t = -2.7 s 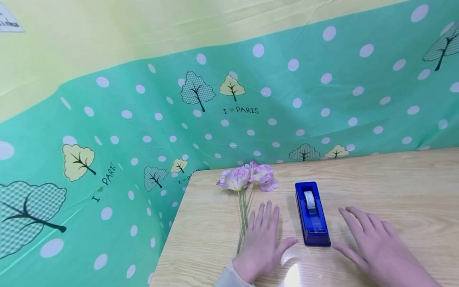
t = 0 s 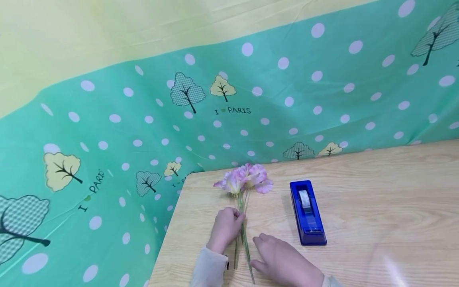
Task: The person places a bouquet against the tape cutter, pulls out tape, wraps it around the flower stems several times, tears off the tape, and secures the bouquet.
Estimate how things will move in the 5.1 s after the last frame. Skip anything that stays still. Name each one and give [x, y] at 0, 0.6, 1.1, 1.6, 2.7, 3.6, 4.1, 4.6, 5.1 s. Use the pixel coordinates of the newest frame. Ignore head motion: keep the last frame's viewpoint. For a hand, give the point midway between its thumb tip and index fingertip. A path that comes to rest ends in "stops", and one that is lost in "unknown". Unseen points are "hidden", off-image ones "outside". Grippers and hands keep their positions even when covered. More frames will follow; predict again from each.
bouquet of pink and purple artificial flowers: [241, 199] [243, 193] [241, 190] [243, 190] [232, 191] [234, 200] [251, 216] [267, 232] [272, 242]
left hand: [242, 221] [248, 217] [252, 216] [255, 216] [241, 209] [242, 210] [273, 227] [291, 242] [296, 247]
right hand: [251, 256] [250, 252] [252, 242] [256, 241] [266, 243] [277, 243] [302, 251] [322, 256] [336, 255]

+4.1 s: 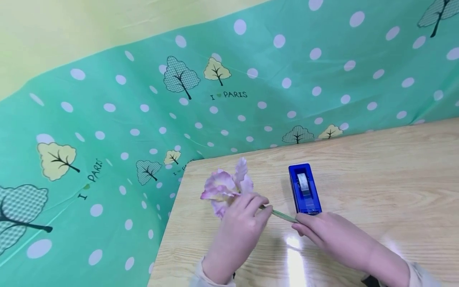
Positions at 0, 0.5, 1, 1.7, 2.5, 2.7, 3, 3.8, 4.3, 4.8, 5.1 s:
bouquet of pink and purple artificial flowers: [245, 201] [263, 217] [268, 226] [270, 227] [274, 227] stops
left hand: [269, 211] [288, 225] [293, 231] [296, 230] [296, 227] [298, 228] [300, 228] [302, 230] stops
right hand: [298, 234] [318, 238] [332, 237] [326, 231] [323, 216] [318, 216] [319, 220] [309, 210] [306, 205] stops

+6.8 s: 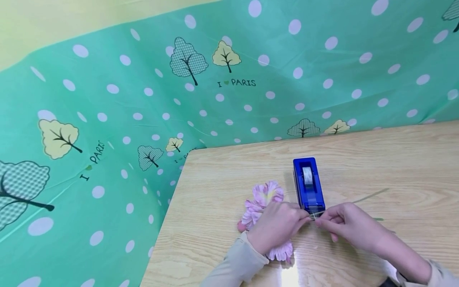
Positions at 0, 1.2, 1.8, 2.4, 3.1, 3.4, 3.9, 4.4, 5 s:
right hand: [316, 228] [315, 229] [317, 230] [322, 231] [326, 233] [323, 225] [323, 216] [320, 229] [318, 227]

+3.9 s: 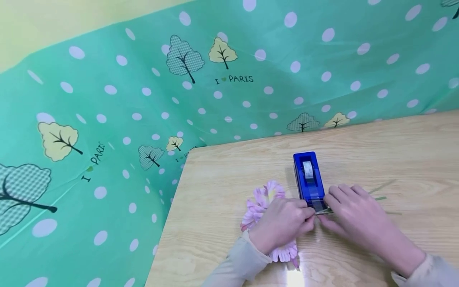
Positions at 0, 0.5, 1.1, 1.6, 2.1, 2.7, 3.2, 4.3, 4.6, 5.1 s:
left hand: [313, 219] [313, 220] [313, 219] [313, 220] [313, 220] [306, 220] [298, 223] [309, 215] [309, 217] [305, 213]
right hand: [323, 210] [321, 223] [318, 221] [319, 221] [319, 221] [321, 220] [322, 217] [321, 214] [322, 214] [319, 212]

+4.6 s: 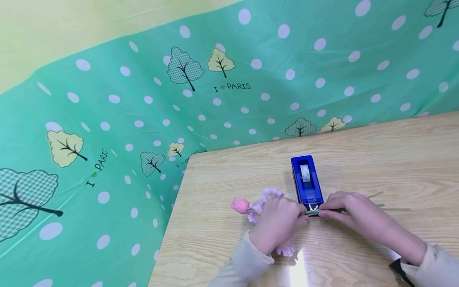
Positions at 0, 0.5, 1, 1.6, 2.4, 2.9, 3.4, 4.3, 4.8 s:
left hand: [306, 219] [302, 215] [307, 218] [308, 221] [310, 218] [310, 219] [311, 222] [318, 220] [310, 213]
right hand: [319, 216] [316, 214] [317, 213] [319, 218] [314, 217] [312, 213] [316, 221] [327, 221] [313, 210]

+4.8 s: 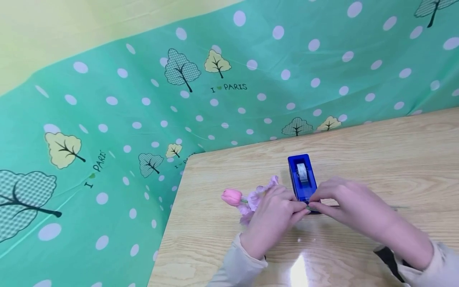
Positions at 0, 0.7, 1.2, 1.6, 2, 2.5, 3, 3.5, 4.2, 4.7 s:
bouquet of pink and purple artificial flowers: [275, 205] [272, 201] [267, 200] [267, 199] [265, 194] [264, 177] [262, 167] [254, 169] [255, 172] [259, 173]
left hand: [307, 211] [302, 211] [295, 210] [294, 208] [291, 204] [287, 189] [272, 176] [262, 173] [260, 177] [263, 183]
right hand: [309, 207] [301, 216] [299, 215] [297, 211] [297, 209] [296, 196] [282, 193] [272, 205] [269, 225] [267, 226]

